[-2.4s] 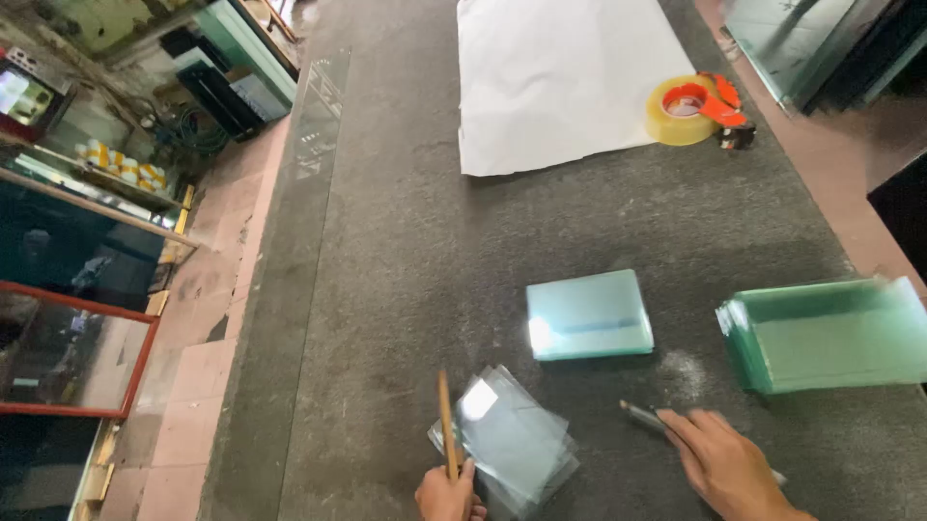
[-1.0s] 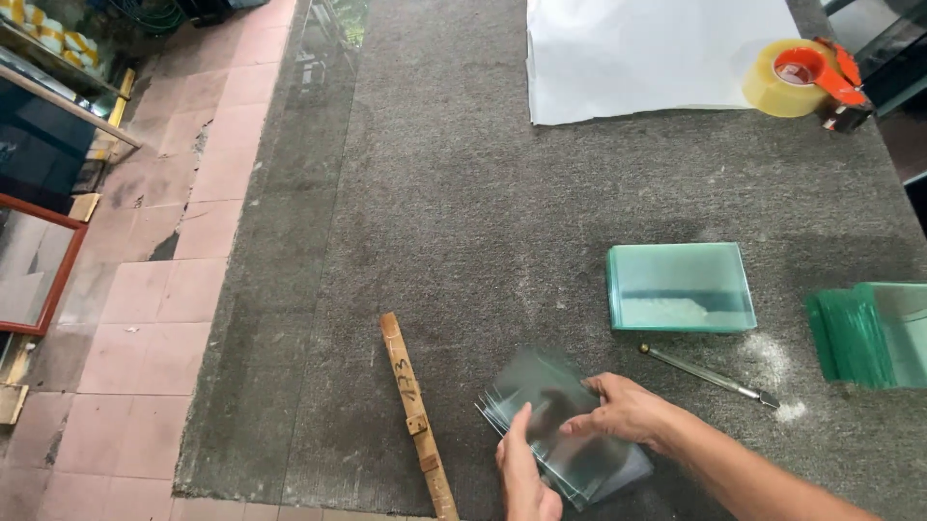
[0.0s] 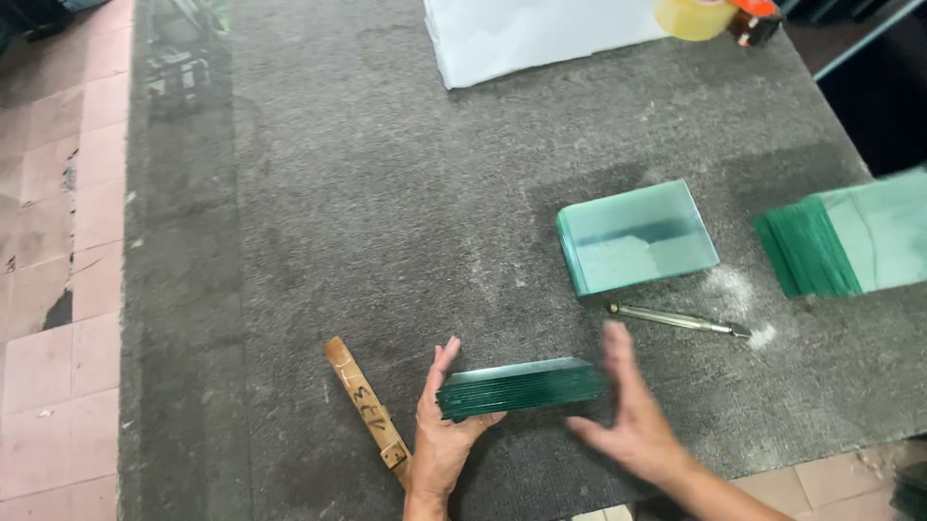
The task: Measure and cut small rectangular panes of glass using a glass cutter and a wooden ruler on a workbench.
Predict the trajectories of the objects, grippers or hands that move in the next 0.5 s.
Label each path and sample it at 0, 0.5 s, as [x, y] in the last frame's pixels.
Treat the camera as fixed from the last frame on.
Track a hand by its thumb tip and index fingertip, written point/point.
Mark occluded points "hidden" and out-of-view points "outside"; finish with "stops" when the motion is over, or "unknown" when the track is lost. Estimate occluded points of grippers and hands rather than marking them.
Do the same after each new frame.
stack of small glass panes: [521, 388] [516, 369]
left hand: [508, 410]/[456, 336] [503, 363]/[480, 340]
right hand: [567, 426]/[615, 325] [573, 373]/[567, 340]

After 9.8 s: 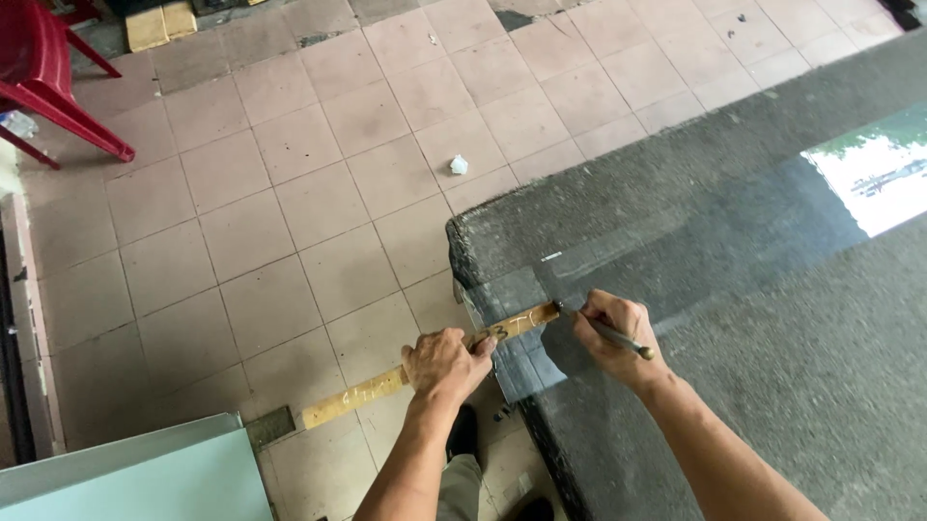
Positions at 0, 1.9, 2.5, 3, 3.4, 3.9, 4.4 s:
wooden ruler: [432, 365] [531, 417] [411, 333] [416, 324] [427, 360] [474, 444] [424, 383]
metal glass cutter: [607, 331] hidden [613, 321] [581, 284] [601, 325] [656, 440] outside
left hand: [493, 342]/[466, 353] [568, 383]/[553, 408] [470, 303]/[444, 320] [473, 301]/[442, 318] [486, 335]/[459, 351] [525, 412]/[488, 417] [447, 368]/[444, 368]

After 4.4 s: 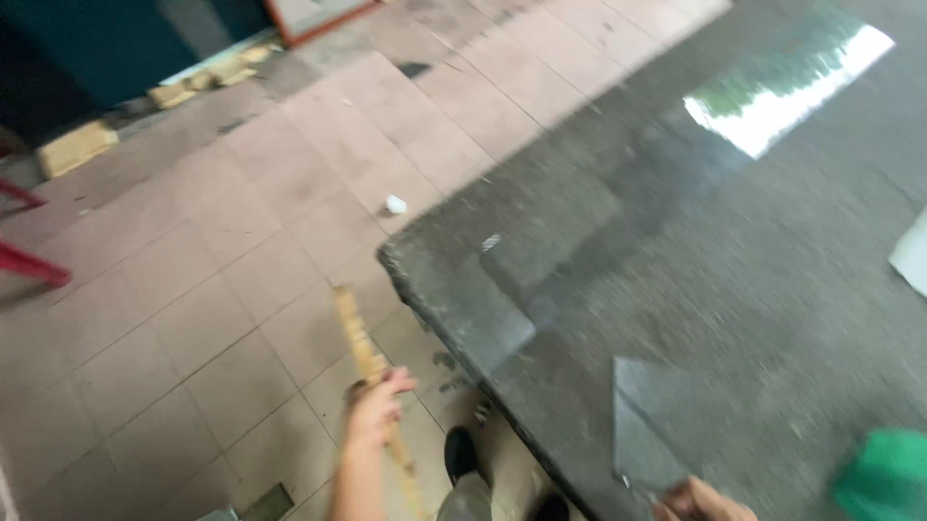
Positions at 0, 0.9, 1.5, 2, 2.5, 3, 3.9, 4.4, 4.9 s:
wooden ruler: [380, 398] [578, 396] [350, 406] [348, 345] [338, 335] [340, 334] [399, 371] [353, 385] [585, 402]
metal glass cutter: [659, 504] [719, 501] [692, 455] [630, 399] [471, 254] [469, 250] [573, 370] [637, 485] [601, 419]
long glass strip: [688, 181] [688, 181] [688, 181] [579, 185] [639, 173] stops
small glass pane: hidden [628, 417] [621, 399] [621, 399] [621, 399] [621, 399] [621, 399] [621, 399] hidden
left hand: [397, 378]/[397, 380] [592, 402]/[590, 397] [375, 366]/[372, 388] [386, 307]/[380, 331] [379, 296]/[366, 321] [380, 293]/[370, 319] [431, 347]/[412, 366] [372, 368]/[371, 371] [601, 406]/[591, 393]
right hand: [656, 480]/[673, 496] [726, 502]/[733, 507] [716, 446]/[724, 451] [639, 393]/[652, 399] [446, 251]/[457, 256] [444, 250]/[456, 253] [539, 363]/[553, 368] [632, 465]/[640, 474] unknown

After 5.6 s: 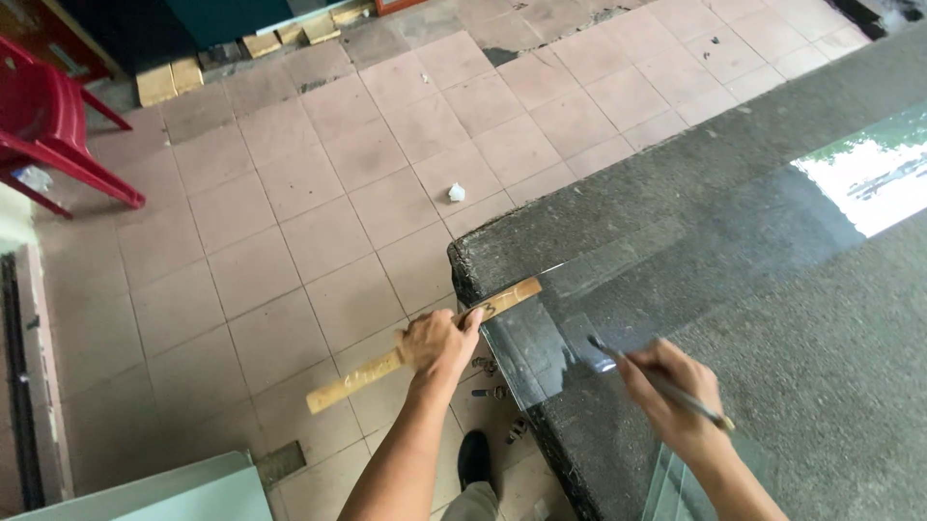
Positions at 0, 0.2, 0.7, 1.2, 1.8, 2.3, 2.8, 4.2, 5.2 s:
wooden ruler: [424, 344] [421, 336] [424, 335] [459, 428] [484, 367] [540, 436] [508, 412] [445, 374] [403, 378]
metal glass cutter: [662, 384] [603, 308] [584, 288] [642, 402] outside outside [790, 517] [613, 333] hidden
long glass strip: [731, 239] [714, 245] [714, 245] [714, 245] [759, 249] [725, 261] stops
small glass pane: hidden hidden hidden hidden hidden [546, 372] [683, 474] stops
left hand: [479, 312]/[454, 335] [479, 304]/[451, 330] [481, 303]/[453, 322] [517, 394]/[492, 418] [503, 340]/[497, 352] [562, 441]/[564, 425] [550, 381]/[532, 400] [502, 343]/[476, 364] [427, 382]/[420, 384]
right hand: [626, 367]/[633, 366] [573, 299]/[583, 306] [556, 279]/[565, 286] [608, 381]/[619, 388] [679, 503]/[688, 514] outside [747, 500]/[750, 504] [584, 322]/[596, 329] unknown

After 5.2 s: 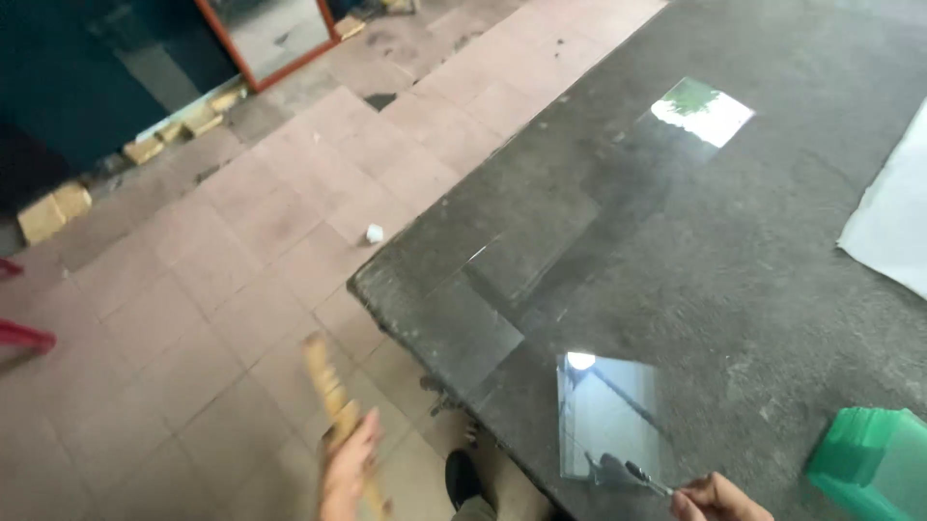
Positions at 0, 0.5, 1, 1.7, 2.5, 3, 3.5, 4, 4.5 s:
wooden ruler: [348, 427] [575, 419] [352, 414] [351, 381] [415, 471] [423, 404] [449, 438] [447, 420] [353, 391]
metal glass cutter: hidden hidden [638, 424] [468, 289] [558, 385] [652, 483] [748, 490] [699, 444] [499, 314]
long glass strip: [594, 232] [594, 232] [594, 232] [594, 232] [594, 232] [597, 242] [577, 250] stops
small glass pane: hidden hidden hidden hidden hidden hidden [490, 410] [602, 421] [602, 421]
left hand: [371, 423]/[367, 427] [584, 428]/[579, 420] [399, 359]/[393, 390] [390, 336]/[372, 363] [459, 419]/[445, 445] [429, 375]/[428, 385] [471, 443]/[469, 437] [468, 378]/[463, 403] [396, 348]/[379, 376]

